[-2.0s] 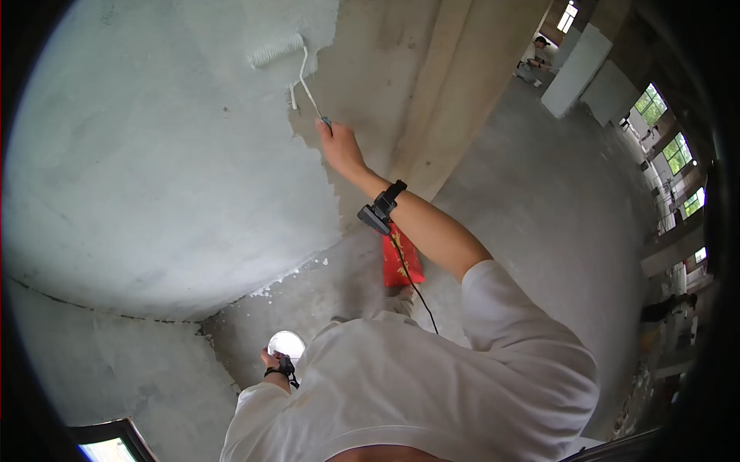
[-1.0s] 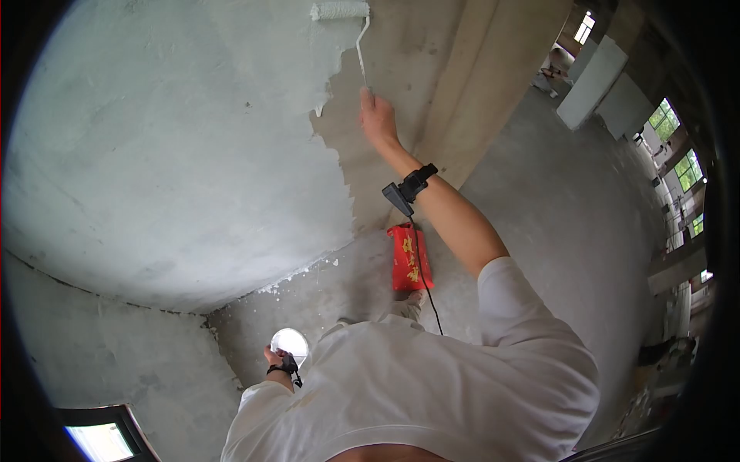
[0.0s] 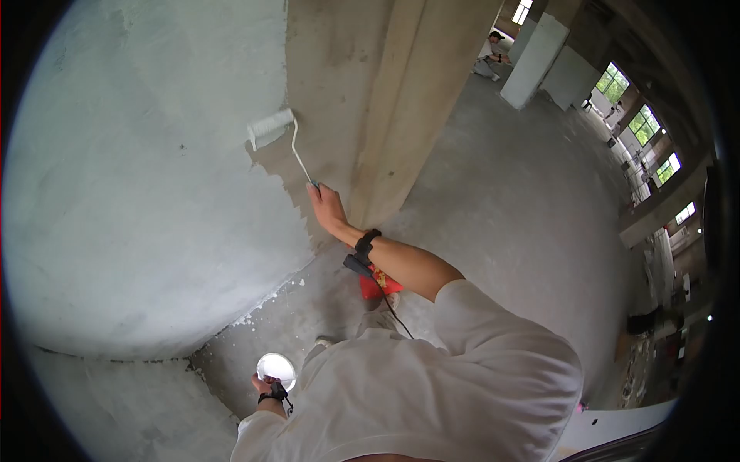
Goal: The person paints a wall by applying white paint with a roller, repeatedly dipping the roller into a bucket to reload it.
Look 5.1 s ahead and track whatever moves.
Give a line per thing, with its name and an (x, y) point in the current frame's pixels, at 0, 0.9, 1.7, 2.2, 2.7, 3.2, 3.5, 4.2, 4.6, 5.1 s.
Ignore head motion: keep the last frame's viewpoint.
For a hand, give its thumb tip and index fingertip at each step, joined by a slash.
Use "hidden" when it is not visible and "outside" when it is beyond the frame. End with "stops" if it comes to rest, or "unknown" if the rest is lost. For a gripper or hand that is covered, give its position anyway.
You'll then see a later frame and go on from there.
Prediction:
small paint roller with blue handle: (294, 144) (281, 135) (263, 144) (288, 193) (272, 111) outside (244, 64) (289, 202) (302, 255) (299, 308)
white paint bucket: (275, 372) (273, 376) (276, 379) (278, 390) (272, 391) (269, 382) (270, 383) (264, 353) (266, 329) (276, 316)
left hand: (254, 372)/(263, 371) (253, 376)/(261, 383) (255, 383)/(264, 389) (257, 395)/(266, 399) (250, 395)/(260, 397) (246, 384)/(256, 388) (248, 382)/(257, 389) (241, 345)/(248, 353) (238, 316)/(247, 325) (241, 299)/(255, 312)
right hand: (310, 185)/(317, 197) (295, 175)/(299, 185) (286, 187)/(293, 197) (304, 222)/(312, 230) (291, 155)/(298, 174) (259, 29)/(268, 56) (266, 115)/(278, 132) (316, 231)/(327, 242) (337, 279)/(348, 282) (335, 311)/(344, 307)

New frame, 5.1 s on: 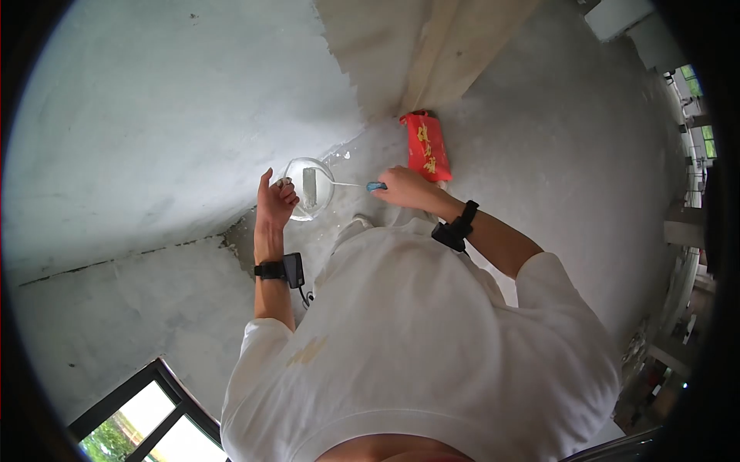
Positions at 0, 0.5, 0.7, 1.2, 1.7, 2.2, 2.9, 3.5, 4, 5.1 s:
small paint roller with blue handle: (335, 182) (328, 188) (330, 188) (332, 171) (337, 161) (339, 146) (350, 115) hidden hidden hidden
right hand: (376, 190)/(388, 188) (356, 193)/(369, 189) (356, 192)/(368, 187) (381, 188)/(386, 182) (387, 171)/(393, 166) (394, 151)/(399, 146) (405, 133)/(412, 135) unknown

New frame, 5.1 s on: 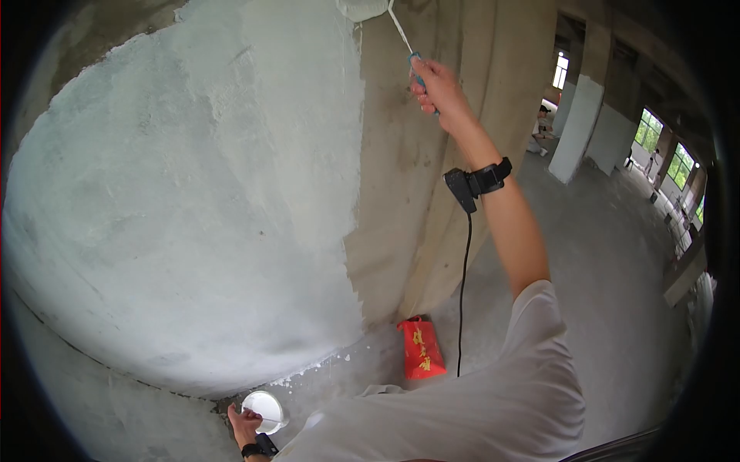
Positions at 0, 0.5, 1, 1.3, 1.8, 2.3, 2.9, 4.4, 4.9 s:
small paint roller with blue handle: (394, 20) (387, 46) (391, 45) (389, 53) (385, 70) (405, 27) (396, 57) (398, 111) (400, 65)
white paint bucket: (261, 412) (265, 419) (264, 420) (266, 422) stops
left hand: (231, 405)/(243, 412) (232, 412)/(244, 418) (232, 415)/(245, 420) (231, 415)/(244, 420) (232, 417)/(244, 422) (235, 419)/(248, 424) (235, 418)/(248, 423) stops
right hand: (415, 60)/(416, 78) (408, 100)/(409, 117) (410, 100)/(410, 116) (409, 107)/(408, 124) (406, 125)/(407, 141) (418, 65)/(415, 85) (416, 107)/(420, 133) (421, 155)/(425, 164) (417, 111)/(422, 133)

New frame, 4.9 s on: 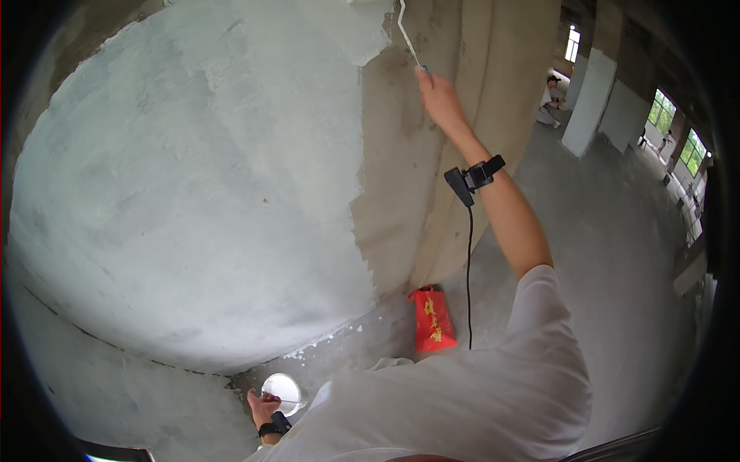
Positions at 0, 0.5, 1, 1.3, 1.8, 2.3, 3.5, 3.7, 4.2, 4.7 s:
small paint roller with blue handle: (400, 24) (400, 100) (387, 54) (395, 132) (403, 75) (400, 145) (390, 112) (394, 160) (401, 132) (402, 168)
white paint bucket: (280, 395) (282, 392) (284, 389) (286, 390) (283, 391) (283, 390) (288, 377) (289, 379) (290, 380) (298, 377)
left hand: (252, 390)/(262, 396) (252, 385)/(263, 391) (255, 383)/(264, 389) (255, 384)/(266, 390) (254, 385)/(265, 391) (254, 384)/(262, 390) (259, 371)/(268, 379) (260, 373)/(269, 380) (261, 372)/(270, 379) (269, 372)/(278, 379)
right hand: (420, 70)/(426, 92) (415, 146)/(418, 162) (408, 102)/(414, 117) (408, 175)/(412, 186) (412, 126)/(415, 142) (409, 188)/(411, 199) (406, 158)/(410, 168) (407, 200)/(411, 208) (413, 177)/(415, 188) (409, 204)/(411, 212)

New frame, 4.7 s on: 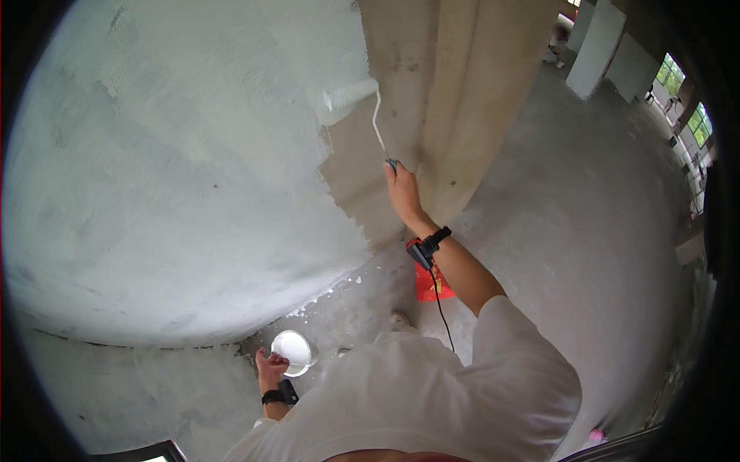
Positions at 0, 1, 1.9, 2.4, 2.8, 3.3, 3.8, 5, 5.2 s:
small paint roller with blue handle: (375, 120) (371, 147) (361, 166) (360, 121) (374, 164) (378, 144) (382, 234) (354, 318) (353, 317)
white paint bucket: (290, 352) (319, 333) (310, 342) (309, 345) (310, 342) (311, 341) (317, 328) (336, 325) (335, 325)
left hand: (261, 350)/(271, 357) (288, 328)/(298, 335) (279, 342)/(289, 349) (280, 346)/(290, 351) (280, 345)/(290, 350) (280, 340)/(291, 345) (288, 318)/(298, 327) (313, 310)/(319, 321) (311, 310)/(318, 321)
right hand: (386, 164)/(391, 172) (393, 188)/(401, 193) (381, 203)/(388, 206) (373, 166)/(374, 173) (386, 198)/(389, 203) (391, 180)/(395, 185) (408, 261)/(418, 262) (376, 315)/(382, 312) (382, 314)/(386, 310)

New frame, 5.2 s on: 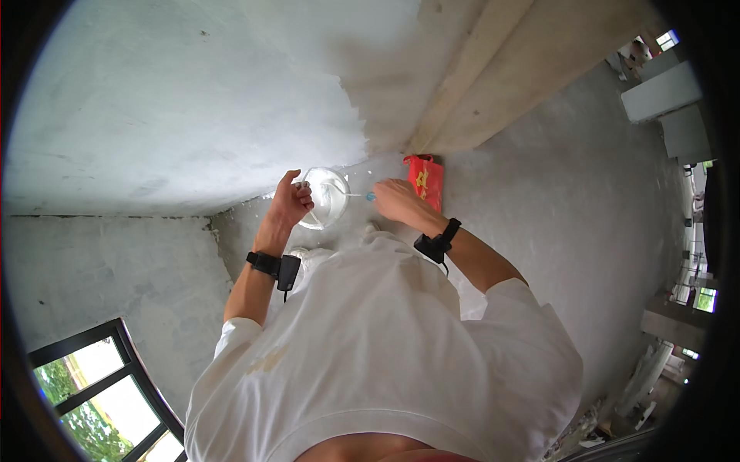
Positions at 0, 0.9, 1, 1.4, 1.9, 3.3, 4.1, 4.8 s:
small paint roller with blue handle: (346, 194) (349, 180) (349, 180) (351, 181) (373, 110) (445, 34) (432, 57) (429, 52)
white paint bucket: (321, 198) (316, 197) (316, 196) (315, 198) (304, 198) (280, 218) (295, 204) (322, 165)
left hand: (299, 171)/(303, 187) (288, 173)/(294, 186) (287, 173)/(294, 186) (287, 172)/(292, 187) (270, 180)/(279, 191) (235, 223)/(249, 227) (259, 199)/(265, 203) (276, 158)/(289, 162)
right hand: (380, 201)/(386, 198) (401, 197)/(401, 189) (402, 196)/(402, 187) (406, 195)/(407, 186) (414, 154)/(419, 153) (460, 75)/(460, 84) (444, 92)/(443, 102) (445, 87)/(447, 98)

